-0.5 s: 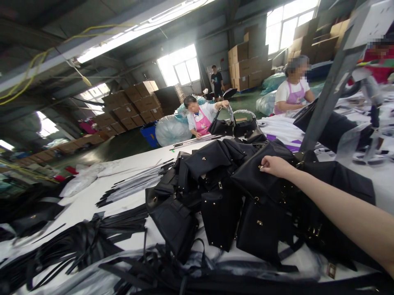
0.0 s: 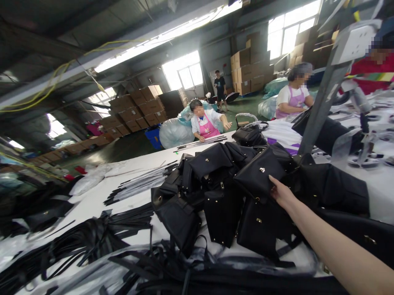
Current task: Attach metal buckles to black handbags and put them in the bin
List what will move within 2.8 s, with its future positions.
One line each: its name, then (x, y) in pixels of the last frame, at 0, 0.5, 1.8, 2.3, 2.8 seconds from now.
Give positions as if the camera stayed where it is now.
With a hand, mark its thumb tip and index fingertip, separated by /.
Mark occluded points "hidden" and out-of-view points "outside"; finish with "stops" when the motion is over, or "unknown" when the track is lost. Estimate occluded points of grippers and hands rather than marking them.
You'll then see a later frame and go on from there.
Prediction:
black handbag with gold clasp: (260, 175) (266, 273) outside outside hidden
right hand: (268, 173)/(266, 179) (274, 276)/(269, 260) unknown

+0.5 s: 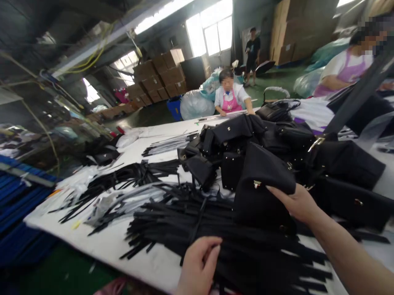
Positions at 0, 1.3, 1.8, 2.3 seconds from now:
black handbag with gold clasp: (263, 187) (216, 264) (222, 255) (220, 275)
right hand: (268, 187)/(267, 183) outside outside outside

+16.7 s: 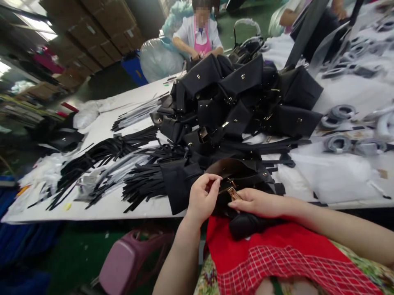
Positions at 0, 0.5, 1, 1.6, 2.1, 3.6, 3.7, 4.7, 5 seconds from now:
black handbag with open flap: (245, 195) (241, 190) (241, 190) (242, 188) (243, 187) (243, 185) (244, 185) (245, 182) (245, 178)
left hand: (219, 182)/(222, 182) (224, 185)/(226, 187) (229, 187)/(229, 190) (234, 190)/(235, 194) (234, 185)/(236, 188) (236, 183)/(238, 188) (236, 182)/(237, 185) (245, 177)/(239, 175) (245, 177)/(242, 180)
right hand: (227, 208)/(241, 214) (228, 204)/(241, 208) (229, 201)/(238, 208) (233, 200)/(236, 207) (242, 193)/(257, 206) (243, 191)/(244, 202) (244, 194)/(244, 202) (243, 192)/(245, 196) (246, 188)/(245, 190)

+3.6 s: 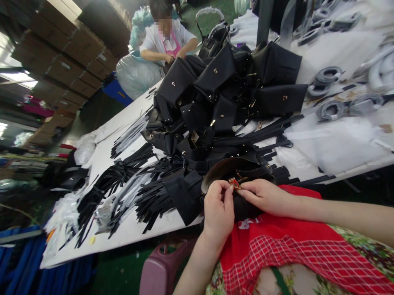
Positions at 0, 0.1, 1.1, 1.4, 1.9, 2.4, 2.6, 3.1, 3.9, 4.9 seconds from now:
black handbag with open flap: (238, 187) (239, 186) (239, 183) (238, 179) (238, 178) (235, 178) (233, 178) (234, 183) (238, 178) (235, 179)
left hand: (230, 188)/(232, 192) (228, 186)/(231, 189) (236, 179)/(230, 178) (236, 180)/(235, 183) (231, 179)/(227, 175) (232, 177)/(234, 177) (240, 176)/(236, 172) (247, 182)/(248, 187) (237, 199)/(236, 201) (240, 211)/(241, 209)
right hand: (239, 192)/(244, 202) (241, 196)/(243, 202) (240, 193)/(244, 195) (242, 188)/(243, 189) (242, 186)/(247, 191) (243, 187)/(243, 187) (248, 179)/(239, 170) (253, 187)/(244, 179) (240, 217)/(244, 202) (244, 218)/(237, 204)

